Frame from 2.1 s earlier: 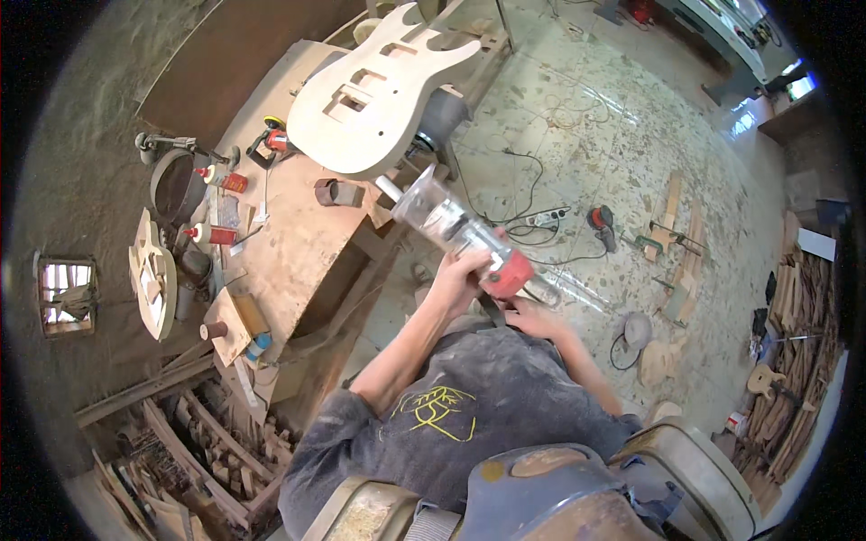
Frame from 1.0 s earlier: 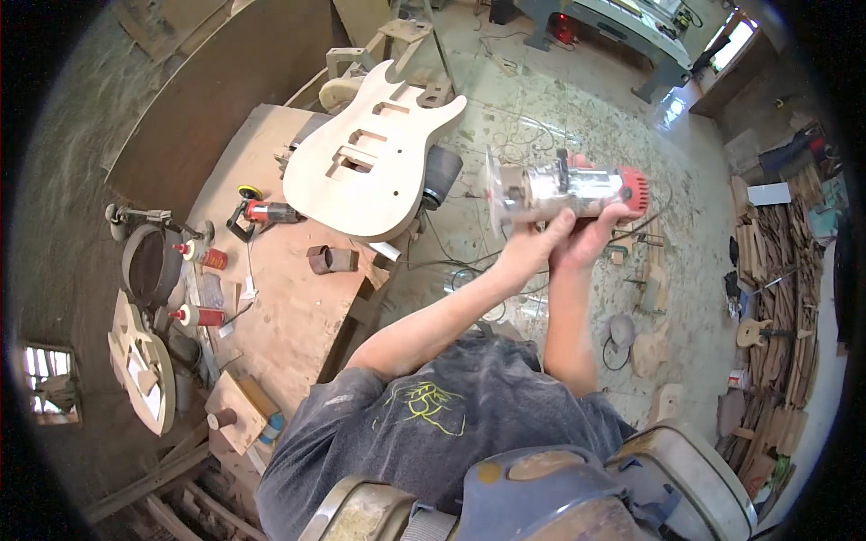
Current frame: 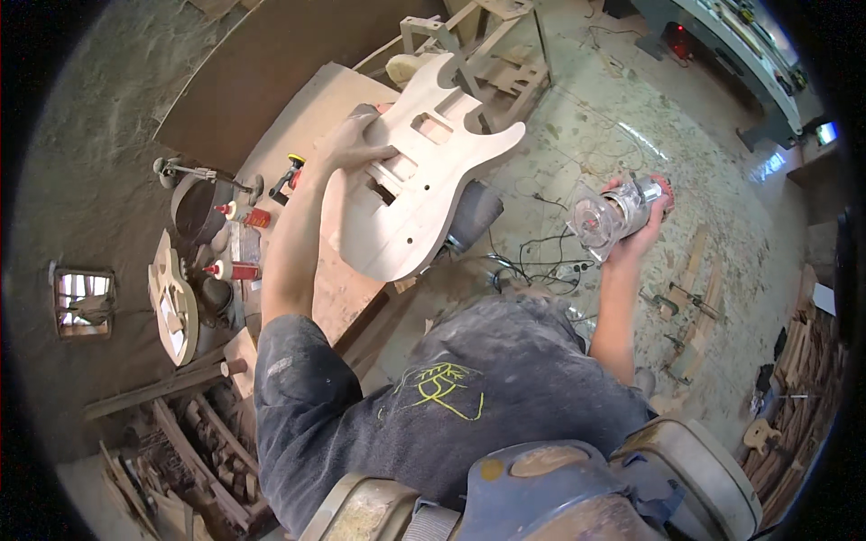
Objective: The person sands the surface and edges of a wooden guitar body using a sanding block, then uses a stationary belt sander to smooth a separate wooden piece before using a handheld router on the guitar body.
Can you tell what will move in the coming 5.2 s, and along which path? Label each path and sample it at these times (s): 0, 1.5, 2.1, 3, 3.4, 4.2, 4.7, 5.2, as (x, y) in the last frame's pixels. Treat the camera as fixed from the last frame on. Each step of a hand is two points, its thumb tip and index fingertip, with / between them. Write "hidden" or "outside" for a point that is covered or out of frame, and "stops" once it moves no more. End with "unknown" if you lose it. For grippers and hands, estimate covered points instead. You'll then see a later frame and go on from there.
red and silver handheld router: (620, 211) (584, 81) (605, 67) (605, 83) (622, 115) (611, 265) (675, 304) (761, 397)
left hand: (393, 153)/(377, 126) (597, 94)/(550, 17) (629, 69)/(603, 26) (624, 95)/(604, 20) (631, 125)/(618, 60) (692, 237)/(681, 170) (732, 268)/(738, 220) (641, 375)/(636, 357)
right hand: (666, 198)/(624, 179) (562, 85)/(572, 64) (557, 74)/(582, 63) (563, 85)/(593, 69) (574, 110)/(609, 92) (635, 207)/(659, 210) (693, 250)/(706, 236) (762, 412)/(768, 366)

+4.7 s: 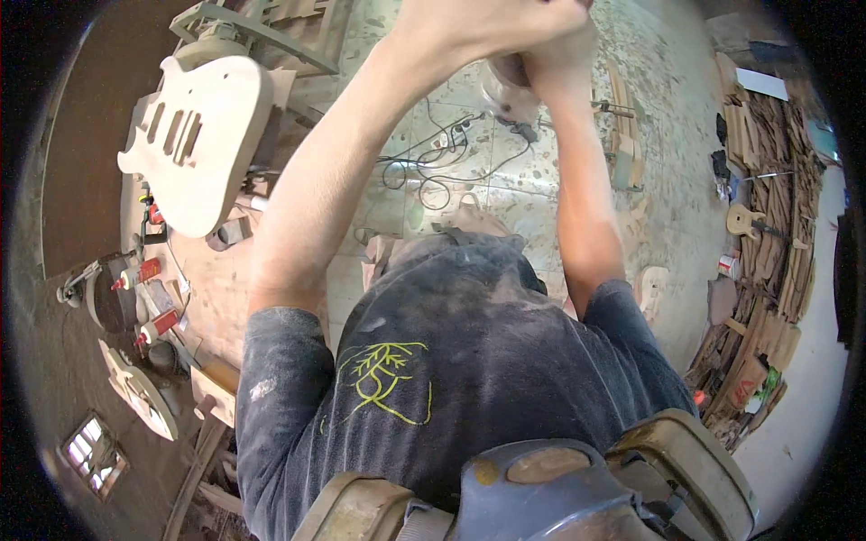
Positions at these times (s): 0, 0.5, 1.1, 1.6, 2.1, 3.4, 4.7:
red and silver handheld router: (511, 78) (722, 156) (760, 242) (760, 241) (592, 234) (541, 265) hidden
black router power cord: (426, 162) (426, 162) (631, 209) (467, 185) (390, 134) (419, 212) (438, 207)
left hand: outside (568, 195)/(555, 180) (612, 177)/(612, 177) (368, 159)/(365, 168) (375, 94)/(386, 117) (412, 114)/(405, 123) (450, 134)/(444, 130)
right hand: (498, 11)/outside (735, 174)/(709, 118) (748, 286)/(767, 210) (771, 242)/(766, 211) (602, 254)/(602, 237) (527, 269)/(537, 270) (527, 290)/(531, 289)

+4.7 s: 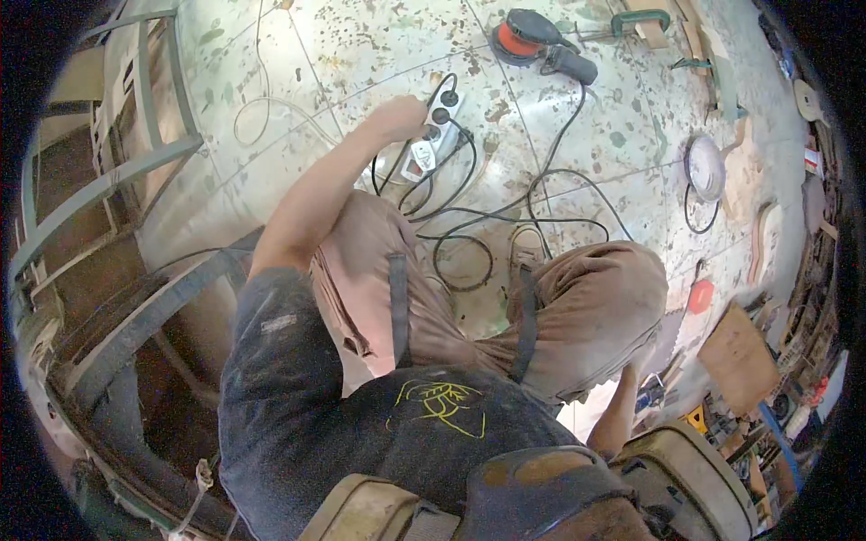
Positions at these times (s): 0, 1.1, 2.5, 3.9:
right hand: (642, 331)/(644, 322) (636, 323)/(647, 314) (646, 304)/(661, 292) (642, 310)/(654, 298)

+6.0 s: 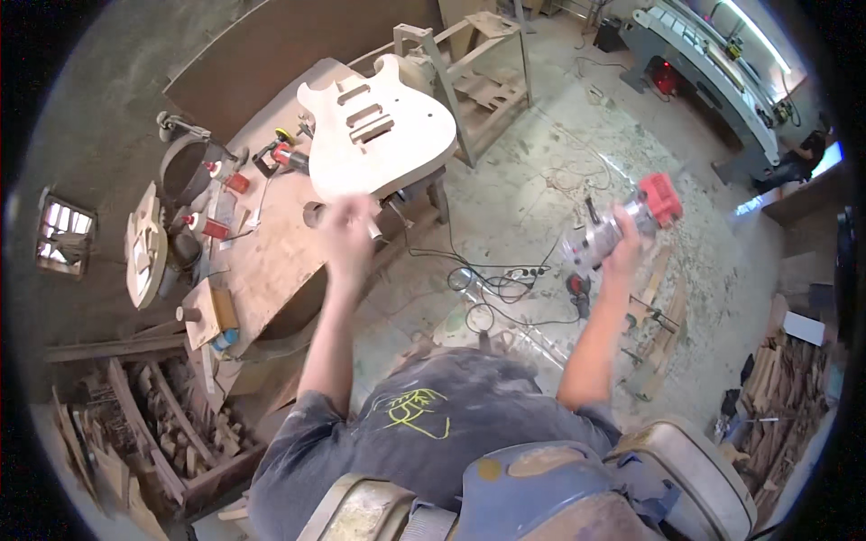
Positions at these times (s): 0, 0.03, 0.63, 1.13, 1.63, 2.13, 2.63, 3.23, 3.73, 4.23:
red and silver handheld router: (622, 223) (621, 216) (606, 150) (505, 70) (471, 65) (471, 66) (464, 68) stops
pale wooden guitar body: (376, 133) (376, 133) (382, 128) (356, 140) (365, 136) (368, 137) (377, 144) stops
left hand: (392, 209)/(391, 209) (353, 189)/(354, 191) (339, 145)/(344, 152) (337, 178)/(341, 180) (368, 179)/(371, 201) (366, 131)/(359, 126) (369, 116)/(353, 96) stops
right hand: (620, 212)/(628, 200) (615, 205)/(628, 192) (584, 133)/(618, 119) (473, 74)/(498, 57) (442, 70)/(473, 50) (442, 72)/(469, 51) (434, 72)/(464, 52) (432, 76)/(461, 55) (432, 78)/(460, 59) (431, 79)/(459, 61)

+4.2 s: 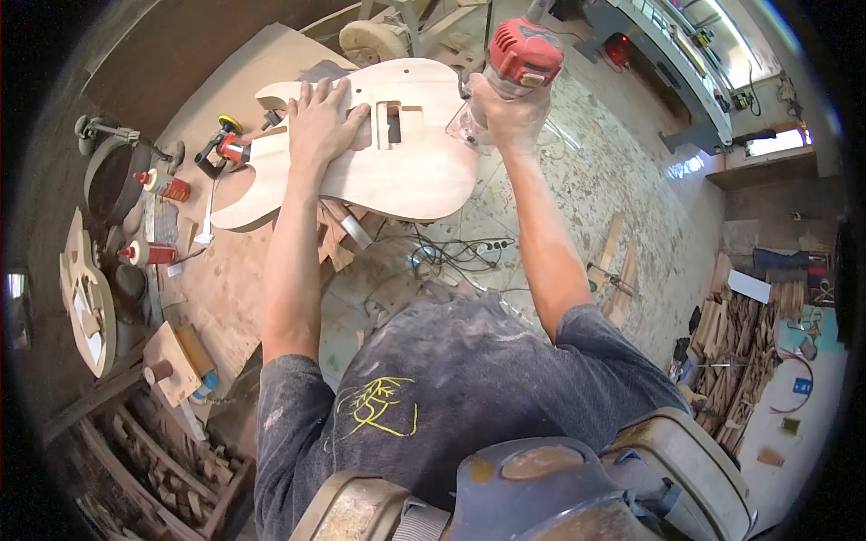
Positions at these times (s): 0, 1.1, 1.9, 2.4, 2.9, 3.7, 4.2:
red and silver handheld router: (511, 76) (504, 44) (472, 23) (482, 37) (506, 72) (622, 182) (615, 168)
left hand: (365, 108)/(342, 78) (366, 110)/(344, 80) (357, 114)/(338, 84) (351, 114)/(334, 84) (356, 109)/(337, 81) (333, 123)/(296, 123) (364, 106)/(357, 81)
right hand: (475, 76)/(509, 61) (468, 47)/(496, 31) (445, 31)/(468, 11) (451, 43)/(472, 29) (470, 78)/(491, 66) (615, 168)/(634, 164) (594, 159)/(616, 151)

